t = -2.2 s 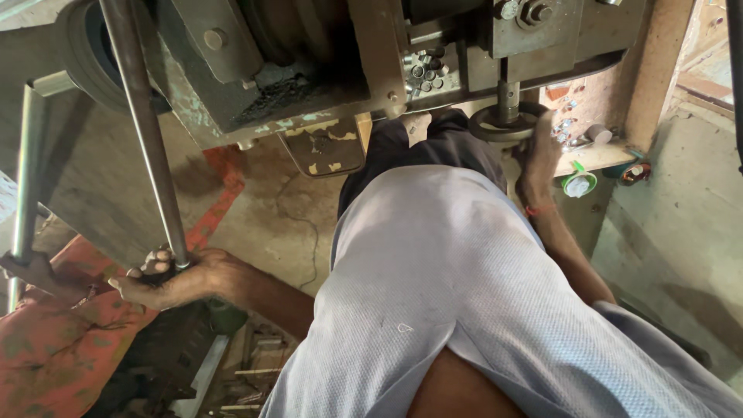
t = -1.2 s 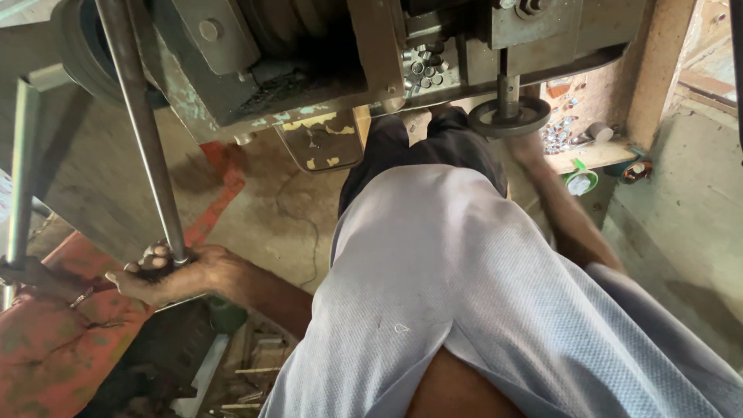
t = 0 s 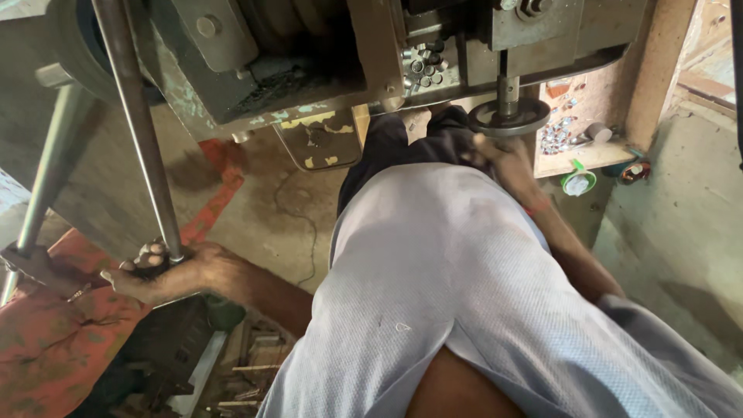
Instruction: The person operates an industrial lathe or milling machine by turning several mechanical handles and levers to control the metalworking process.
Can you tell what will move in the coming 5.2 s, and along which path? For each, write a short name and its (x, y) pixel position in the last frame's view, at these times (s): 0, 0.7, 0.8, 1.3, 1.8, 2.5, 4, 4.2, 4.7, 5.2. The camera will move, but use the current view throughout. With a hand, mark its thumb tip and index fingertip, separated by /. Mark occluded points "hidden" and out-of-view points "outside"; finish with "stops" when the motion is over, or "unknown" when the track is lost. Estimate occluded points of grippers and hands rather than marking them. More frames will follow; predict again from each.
long steel lever rod: (142, 128) (144, 131) (147, 131) (144, 130) (159, 133) (148, 128) (143, 122) (136, 114) (145, 115) (129, 115)
left hand: (110, 279)/(127, 267) (111, 283)/(125, 269) (114, 281)/(128, 267) (110, 282)/(129, 270) (138, 278)/(159, 270) (113, 284)/(130, 270) (111, 281)/(122, 265) (109, 278)/(123, 266) (130, 278)/(149, 272) (96, 280)/(124, 270)
right hand: (485, 135)/(481, 146) (579, 104)/(535, 136) (571, 111)/(528, 131) (533, 134)/(525, 138) (511, 135)/(510, 131) (503, 145)/(492, 136) (479, 131)/(482, 130) (526, 131)/(521, 137) (496, 130)/(496, 125) (494, 127)/(487, 119)

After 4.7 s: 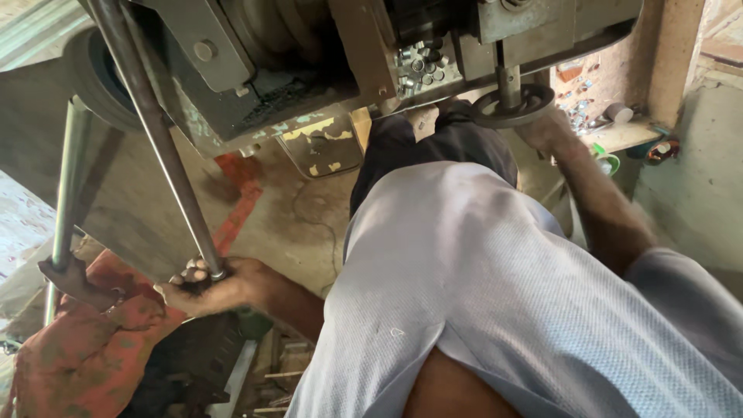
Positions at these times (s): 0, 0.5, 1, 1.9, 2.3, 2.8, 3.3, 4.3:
long steel lever rod: (160, 137) (146, 139) (148, 145) (149, 150) (159, 150) (148, 146) stops
left hand: (159, 291)/(176, 284) (129, 295)/(154, 283) (131, 297)/(150, 284) (137, 298)/(154, 288) (157, 294)/(178, 285) (133, 295)/(148, 283) (135, 295)/(152, 282) (140, 293)/(156, 282)
right hand: (506, 115)/(507, 110) (501, 113)/(494, 105) (576, 85)/(525, 98) (539, 111)/(530, 118) (502, 113)/(494, 107) (519, 100)/(511, 101) (576, 82)/(527, 89) (530, 122)/(524, 129)

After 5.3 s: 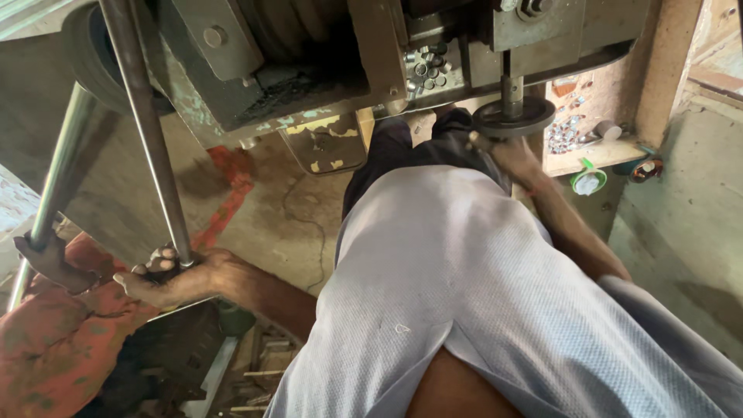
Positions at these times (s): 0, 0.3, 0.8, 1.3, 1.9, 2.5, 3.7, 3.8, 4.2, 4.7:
long steel lever rod: (150, 131) (154, 132) (153, 131) (153, 136) (166, 137) (151, 133) (151, 133) (150, 132) (167, 135) (153, 131)
left hand: (120, 283)/(135, 271) (121, 282)/(132, 269) (122, 282)/(130, 269) (126, 279)/(140, 269) (147, 282)/(155, 270) (127, 281)/(136, 270) (129, 277)/(125, 265) (129, 276)/(126, 263) (149, 279)/(163, 268) (123, 279)/(136, 269)
right hand: (482, 138)/(485, 139) (567, 111)/(530, 110) (591, 96)/(545, 132) (541, 128)/(532, 127) (493, 133)/(496, 136) (495, 132)/(488, 152) (516, 119)/(513, 115) (532, 129)/(521, 131) (510, 123)/(508, 126) (487, 138)/(479, 141)

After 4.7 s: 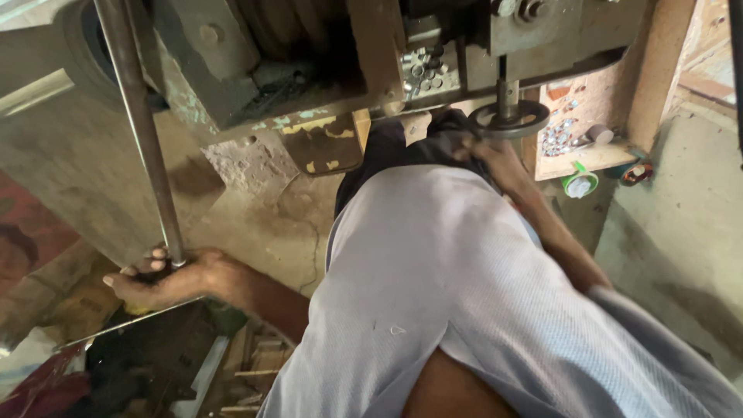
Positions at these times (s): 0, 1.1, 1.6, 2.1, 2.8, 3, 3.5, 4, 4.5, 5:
long steel lever rod: (144, 131) (142, 130) (145, 134) (153, 135) (142, 133) (143, 131) (141, 133) (143, 133) (160, 136) (143, 134)
left hand: (111, 282)/(124, 271) (110, 279)/(118, 268) (119, 280)/(124, 268) (132, 287)/(135, 273) (109, 281)/(129, 272) (113, 279)/(126, 269) (110, 283)/(122, 272) (115, 281)/(116, 270) (139, 286)/(148, 273) (109, 283)/(113, 268)
right hand: (480, 142)/(472, 145) (574, 107)/(522, 122) (471, 138)/(475, 132) (491, 140)/(489, 142) (488, 132)/(487, 127) (518, 127)/(498, 133) (576, 100)/(524, 113) (480, 127)/(482, 125) (502, 127)/(498, 126) (516, 125)/(508, 120)

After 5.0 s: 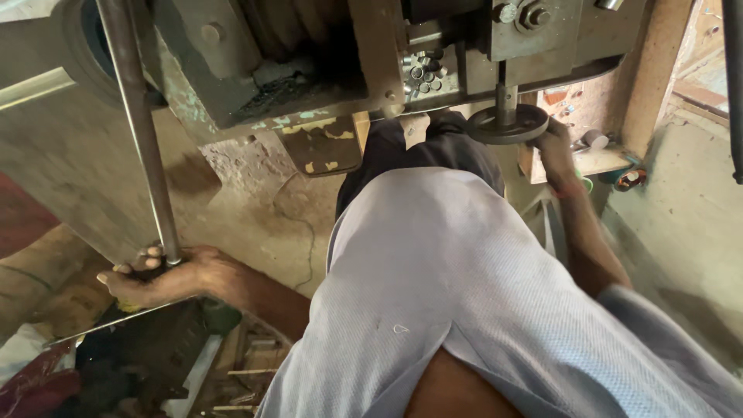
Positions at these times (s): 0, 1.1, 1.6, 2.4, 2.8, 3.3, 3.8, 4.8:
left hand: (106, 280)/(109, 266) (116, 281)/(118, 268) (110, 280)/(119, 268) (108, 282)/(111, 267) (105, 281)/(130, 274) (106, 282)/(126, 271) (113, 281)/(103, 266) (107, 282)/(112, 266)
right hand: (515, 126)/(507, 121) (510, 130)/(496, 138) (486, 155)/(484, 161) (488, 134)/(485, 130) (570, 109)/(524, 111) (540, 118)/(511, 135) (497, 163)/(484, 155) (523, 121)/(501, 141)

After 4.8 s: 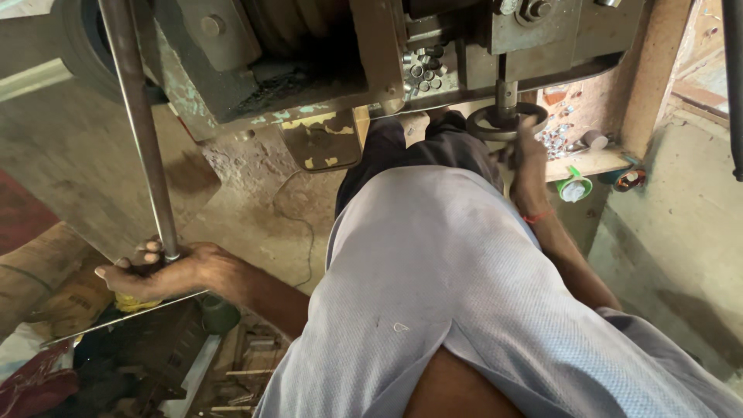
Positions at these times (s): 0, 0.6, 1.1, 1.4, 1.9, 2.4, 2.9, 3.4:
left hand: (106, 279)/(111, 264) (112, 278)/(123, 264) (107, 276)/(120, 267) (124, 278)/(129, 267) (102, 281)/(117, 268) (107, 276)/(111, 267) (104, 276)/(112, 266) (102, 281)/(113, 269)
right hand: (522, 123)/(500, 142) (571, 110)/(531, 125) (522, 136)/(515, 144) (490, 132)/(487, 127) (518, 133)/(508, 137) (556, 121)/(521, 118) (570, 107)/(529, 129) (516, 124)/(510, 135)

